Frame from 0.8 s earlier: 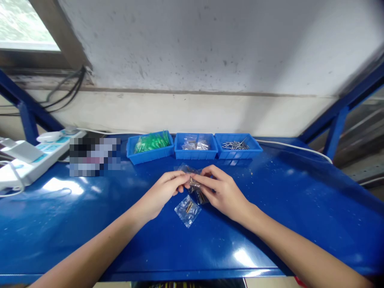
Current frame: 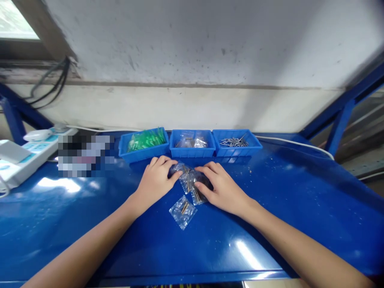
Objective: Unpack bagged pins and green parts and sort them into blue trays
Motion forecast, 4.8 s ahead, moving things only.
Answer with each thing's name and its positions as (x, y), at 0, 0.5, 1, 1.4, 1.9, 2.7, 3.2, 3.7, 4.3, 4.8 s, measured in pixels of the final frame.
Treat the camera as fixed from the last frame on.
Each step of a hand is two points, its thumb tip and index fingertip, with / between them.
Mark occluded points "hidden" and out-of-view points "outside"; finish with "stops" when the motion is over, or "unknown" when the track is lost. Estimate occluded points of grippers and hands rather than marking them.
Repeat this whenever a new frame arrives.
small clear bag of pins: (179, 170) (183, 166) (197, 171) (192, 171) (194, 174) (199, 170) (201, 138) hidden hidden hidden
small clear bag of pins: hidden hidden hidden hidden hidden hidden (176, 169) (178, 164) (193, 166) (190, 169)
left hand: (180, 171)/(177, 165) (177, 165)/(180, 165) (189, 184)/(199, 180) (186, 170)/(192, 176) (195, 187)/(197, 181) (188, 182)/(198, 175) (176, 172)/(175, 161) (171, 164)/(174, 165) (183, 173)/(190, 173) (183, 174)/(187, 172)
right hand: (199, 183)/(194, 170) (199, 179)/(194, 171) (205, 173)/(207, 163) (208, 181)/(195, 181) (200, 176)/(195, 177) (197, 178)/(192, 182) (211, 137)/(213, 129) (212, 156)/(213, 165) (198, 168)/(198, 170) (195, 173)/(191, 171)

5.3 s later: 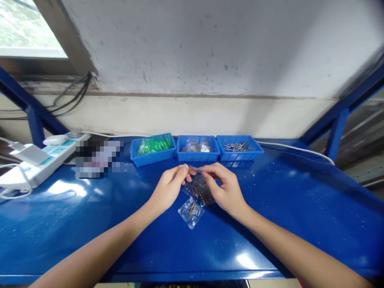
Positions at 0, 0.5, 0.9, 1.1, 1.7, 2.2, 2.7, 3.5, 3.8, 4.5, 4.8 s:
small clear bag of pins: (194, 170) (196, 171) (195, 173) (197, 177) (217, 146) hidden hidden hidden hidden hidden hidden
small clear bag of pins: hidden hidden hidden hidden hidden (189, 186) (191, 170) (199, 172) (197, 171) (199, 172) (200, 174)
left hand: (188, 166)/(196, 176) (191, 173)/(193, 173) (191, 170)/(195, 181) (192, 168)/(194, 175) (199, 183)/(199, 174) (185, 178)/(187, 178) (187, 167)/(189, 165) (196, 174)/(198, 172) (193, 174)/(195, 174) (195, 177)/(195, 172) (196, 179)/(195, 174)
right hand: (207, 175)/(199, 173) (201, 176)/(197, 176) (205, 176)/(196, 173) (209, 180)/(193, 172) (221, 149)/(214, 147) (206, 166)/(204, 160) (199, 172)/(198, 171) (204, 169)/(207, 172) (198, 177)/(200, 174) (197, 176)/(199, 180) (199, 183)/(200, 180)

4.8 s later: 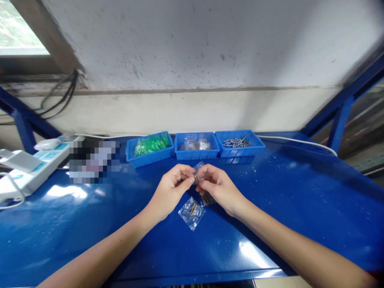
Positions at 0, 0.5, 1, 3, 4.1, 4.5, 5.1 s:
small clear bag of pins: (199, 174) (198, 179) (200, 176) (203, 170) (193, 177) (193, 182) (190, 186)
right hand: (198, 183)/(199, 180) (209, 178)/(196, 177) (200, 172)/(203, 163) (209, 167)/(201, 162) (198, 175)/(196, 167) (196, 180)/(199, 183) (195, 182)/(195, 188)

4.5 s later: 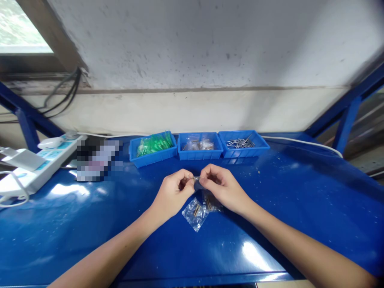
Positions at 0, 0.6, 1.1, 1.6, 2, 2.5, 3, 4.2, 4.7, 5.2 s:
small clear bag of pins: (197, 182) (193, 187) (195, 188) (194, 173) (189, 168) (194, 174) (193, 171) (182, 127) (190, 143) (190, 143)
small clear bag of pins: hidden hidden hidden hidden hidden hidden hidden (212, 186) (211, 182) (210, 179)
clear bag of brass pins: (196, 214) (196, 214) (196, 214) (196, 214) (196, 214) (196, 214) (196, 214) (196, 214) (196, 214) (189, 220)
left hand: (193, 181)/(193, 186) (194, 177)/(195, 181) (196, 178)/(197, 180) (190, 169)/(196, 184) (189, 171)/(186, 170) (190, 175)/(191, 175) (188, 170)/(194, 178) (180, 139)/(181, 132) (210, 196)/(207, 188) (196, 189)/(203, 191)
right hand: (200, 180)/(204, 184) (200, 183)/(199, 189) (198, 184)/(200, 190) (206, 180)/(200, 182) (211, 180)/(209, 182) (208, 186)/(201, 189) (207, 176)/(197, 173) (221, 170)/(217, 177) (213, 175)/(210, 168) (215, 178)/(212, 172)

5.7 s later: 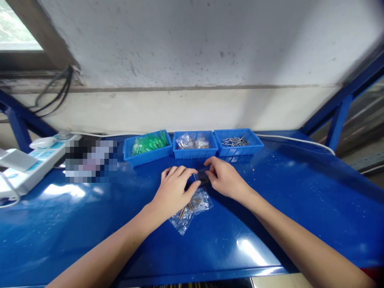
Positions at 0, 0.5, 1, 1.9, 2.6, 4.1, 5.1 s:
small clear bag of pins: (202, 177) (198, 173) (197, 176) (195, 174) (196, 171) (195, 166) (190, 170)
left hand: (197, 182)/(198, 176) (197, 181)/(199, 168) (196, 177)/(198, 180) (194, 175)/(196, 174) (191, 175)/(195, 176) (187, 171)/(191, 172) (184, 169)/(181, 171)
right hand: (210, 173)/(205, 167) (205, 175)/(204, 176) (198, 182)/(199, 169) (201, 176)/(199, 173) (198, 171)/(195, 179) (201, 170)/(195, 171) (199, 160)/(193, 167)

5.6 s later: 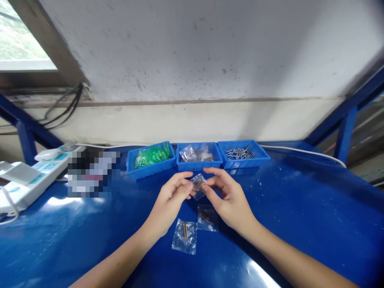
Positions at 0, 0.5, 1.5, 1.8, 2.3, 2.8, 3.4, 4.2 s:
small clear bag of pins: (198, 186) (191, 193) (194, 183) (192, 179) (192, 195) (191, 193) (195, 183) (194, 184)
left hand: (191, 186)/(193, 177) (197, 195)/(200, 196) (188, 182)/(196, 188) (192, 183)/(193, 184) (188, 188)/(191, 181) (191, 181)/(197, 195) (198, 197)/(200, 194) (192, 186)/(190, 189)
right hand: (203, 187)/(203, 173) (198, 191)/(195, 192) (207, 190)/(200, 190) (205, 195)/(197, 195) (198, 188)/(199, 190) (206, 193)/(199, 193) (202, 184)/(200, 191) (200, 187)/(203, 195)

